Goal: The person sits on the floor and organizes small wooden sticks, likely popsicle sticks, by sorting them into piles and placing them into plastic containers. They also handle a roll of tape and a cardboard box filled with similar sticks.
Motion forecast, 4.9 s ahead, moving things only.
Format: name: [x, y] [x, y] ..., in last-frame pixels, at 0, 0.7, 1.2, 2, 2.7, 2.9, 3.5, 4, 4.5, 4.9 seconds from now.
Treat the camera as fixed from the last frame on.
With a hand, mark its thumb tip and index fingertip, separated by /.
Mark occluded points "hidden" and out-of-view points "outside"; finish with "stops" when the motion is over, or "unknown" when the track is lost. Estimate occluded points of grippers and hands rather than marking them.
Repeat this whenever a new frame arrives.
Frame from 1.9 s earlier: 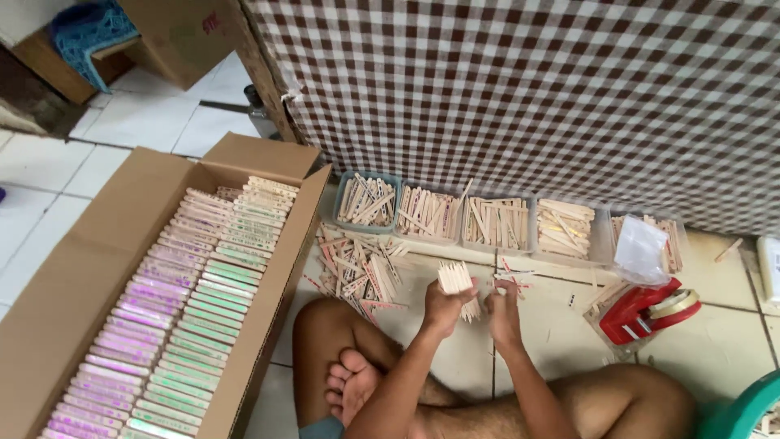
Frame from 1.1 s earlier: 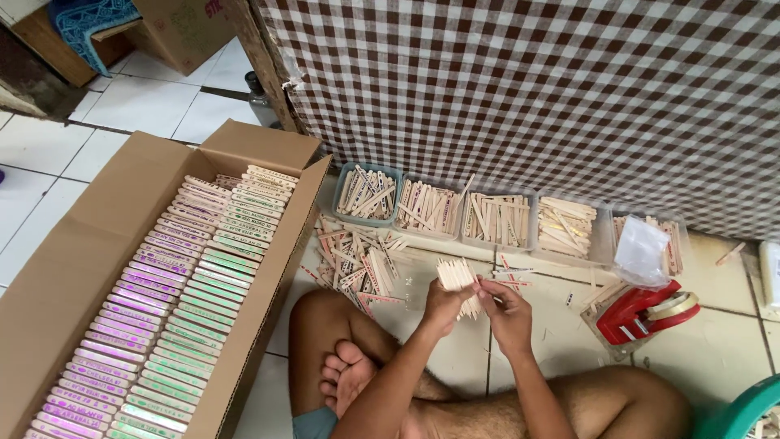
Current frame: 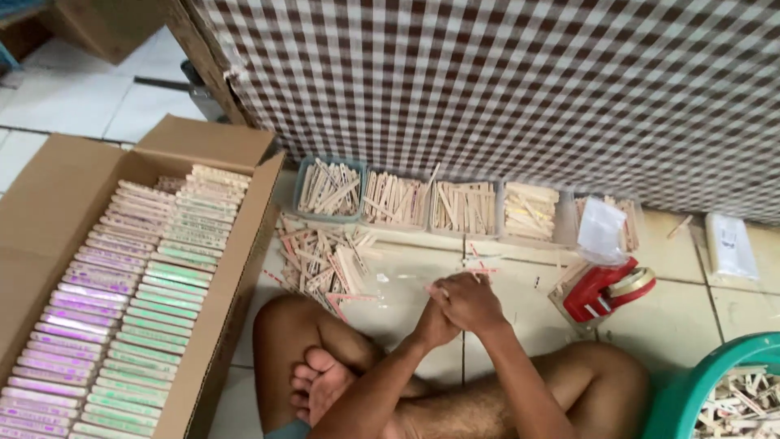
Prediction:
bundle of wooden popsicle sticks: [446, 296] [457, 308] [439, 295] [459, 307] [463, 305] [466, 312] [462, 314] [457, 304] [448, 299] [445, 290]
left hand: [471, 310]/[470, 307] [478, 309]/[472, 299] [459, 290]/[457, 284] [464, 288]/[468, 288] [466, 301]/[461, 288] [462, 304]/[471, 278] [455, 321]/[479, 295] [456, 320]/[458, 286] [432, 293]/[436, 269] [412, 291]/[406, 272]
right hand: [437, 289]/[435, 288] [488, 274]/[483, 264] [440, 322]/[453, 290] [451, 327]/[472, 301] [453, 329]/[475, 303] [452, 328]/[473, 302] [452, 328]/[475, 304] [458, 320]/[460, 285] [447, 315]/[446, 287] [443, 310]/[437, 289]

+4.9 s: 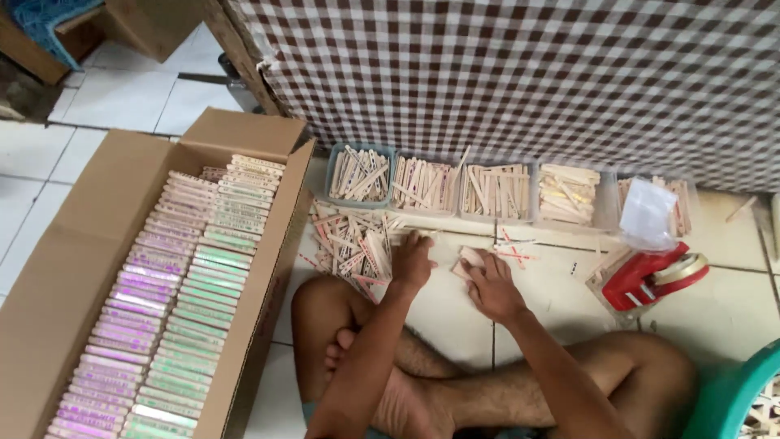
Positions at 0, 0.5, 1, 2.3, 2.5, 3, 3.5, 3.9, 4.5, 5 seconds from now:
small clear plastic bag: [411, 249] [418, 251] [424, 248] [426, 253] [425, 251] [423, 251] [423, 250] [428, 251] [421, 250] [423, 246]
left hand: [436, 265]/[430, 246] [443, 263]/[427, 252] [442, 259]/[434, 260] [447, 274]/[439, 265] [439, 274]/[443, 256] [444, 266]/[444, 253] [450, 274]/[450, 256] [465, 274]/[455, 263] [447, 264]/[451, 255] [451, 264]/[457, 250]
right hand: [467, 283]/[460, 262] [460, 279]/[464, 263] [461, 275]/[467, 260] [468, 271]/[477, 262] [469, 272]/[478, 262] [468, 273]/[476, 263] [469, 269]/[479, 261] [466, 272]/[475, 262] [459, 278]/[469, 269] [458, 287]/[463, 273]

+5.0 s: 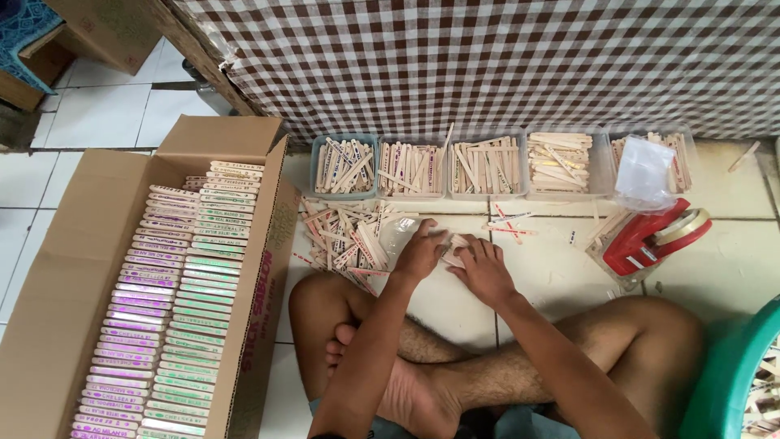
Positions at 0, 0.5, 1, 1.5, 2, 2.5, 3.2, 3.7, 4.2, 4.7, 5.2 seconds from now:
small clear plastic bag: [406, 234] [404, 235] [405, 235] [406, 235] [405, 241] [431, 255] [445, 256] [443, 254] [446, 258] [451, 256] [439, 258]
red-printed popsicle sticks: [508, 224] [508, 224] [508, 224] [508, 224] [508, 224] [508, 224] [508, 224] [508, 224] [508, 224] [510, 228] [465, 239]
left hand: [444, 248]/[449, 233] [443, 267]/[450, 235] [438, 268]/[445, 236] [441, 275]/[449, 241] [437, 278]/[445, 244] [436, 281]/[440, 244] [452, 275]/[453, 239] [463, 270]/[460, 235] [461, 276]/[460, 236] [459, 274]/[461, 236] [460, 231]/[456, 214]
right hand: [454, 269]/[458, 255] [450, 272]/[459, 245] [449, 275]/[457, 244] [447, 276]/[454, 251] [469, 287]/[464, 242] [471, 285]/[464, 239] [477, 247]/[476, 231] [482, 248]/[477, 237] [494, 236]/[483, 228] [516, 239]/[518, 235] [476, 248]/[468, 247]

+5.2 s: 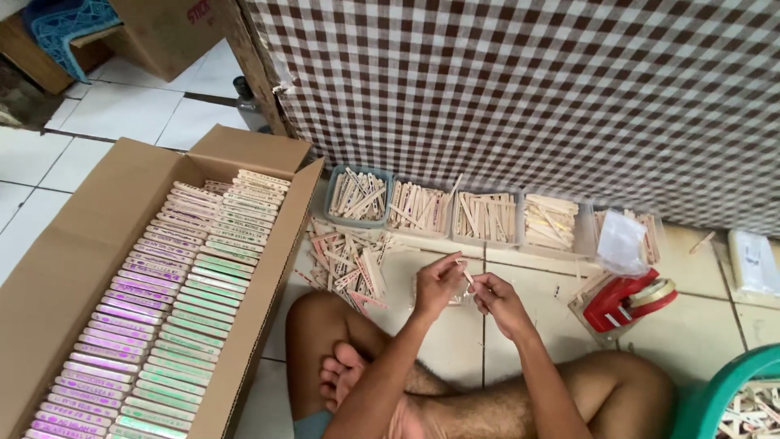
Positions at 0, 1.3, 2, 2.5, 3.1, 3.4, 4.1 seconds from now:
red-printed popsicle sticks: [467, 276] [464, 303] [473, 307] hidden hidden hidden hidden
left hand: [463, 268]/[461, 252] [448, 304]/[447, 269] [455, 304]/[447, 266] [461, 316]/[448, 264] [464, 316]/[446, 266] [458, 310]/[446, 267] [460, 309]/[451, 265]
right hand: [476, 285]/[469, 284] [471, 309]/[466, 303] [491, 315]/[489, 309] [476, 299]/[468, 285] [493, 265]/[490, 259] [556, 216]/[555, 212] [548, 221]/[555, 219]

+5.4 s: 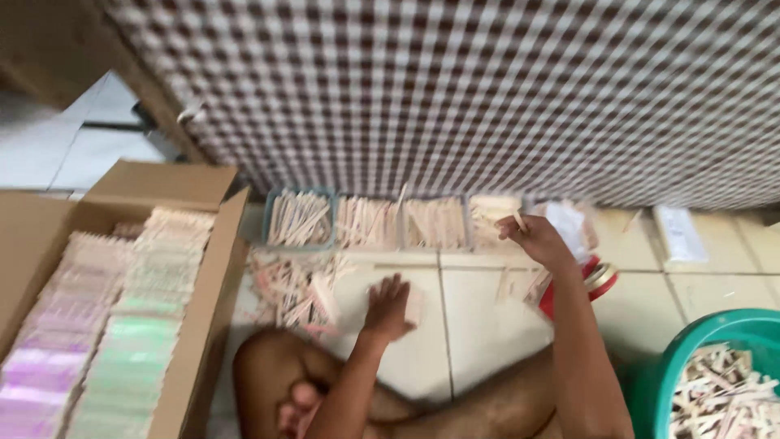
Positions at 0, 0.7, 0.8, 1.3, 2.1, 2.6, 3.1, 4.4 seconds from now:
yellow-printed popsicle sticks: [517, 222] [436, 309] [432, 315] [428, 331] [439, 300] [430, 303] [426, 293] hidden
left hand: [414, 326]/[406, 283] [409, 326]/[406, 285] [407, 327]/[406, 285] [414, 335]/[406, 282] [422, 318]/[403, 277] [425, 329]/[405, 279] [424, 331]/[412, 292] [432, 338]/[416, 279]
right hand: [503, 227]/[501, 240] [439, 317]/[434, 316] [437, 319]/[434, 319] [435, 333]/[424, 332] [441, 296]/[438, 297] [439, 306]/[436, 302] [435, 293]/[434, 293] [436, 295]/[430, 282]

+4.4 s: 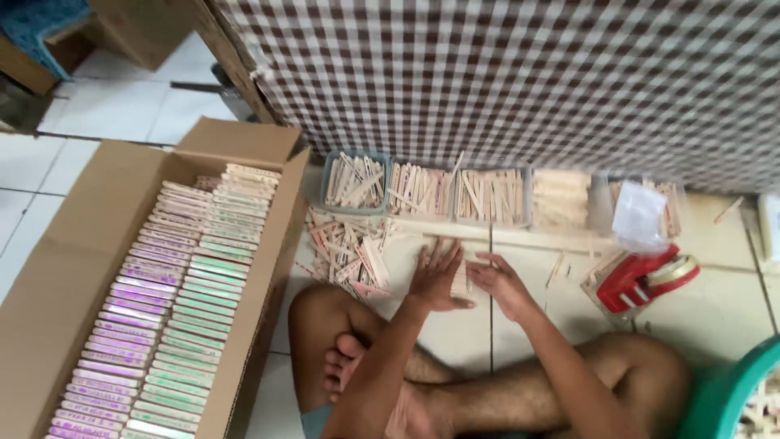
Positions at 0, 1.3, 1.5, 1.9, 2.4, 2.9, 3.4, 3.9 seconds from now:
bundle of wooden popsicle sticks: [450, 274] [450, 277] [450, 277] [450, 290] [454, 278] [459, 276] [458, 268] [459, 268]
small clear plastic bag: [447, 274] [449, 277] [450, 277] [450, 290] [453, 278] [458, 276] [455, 268] [457, 268]
single wooden popsicle stick: hidden hidden [370, 244] [406, 240] [510, 269] [485, 286] stops
left hand: [473, 310]/[462, 250] [465, 305]/[450, 245] [455, 300]/[441, 252] [463, 302]/[453, 274] [464, 288]/[464, 252] [474, 294]/[470, 259] [475, 283]/[477, 256] [475, 281]/[474, 252]
right hand: [481, 268]/[476, 254] [415, 258]/[424, 253] [372, 258]/[383, 249] [404, 248]/[402, 240] [512, 271]/[509, 267] [492, 287]/[487, 282] stops

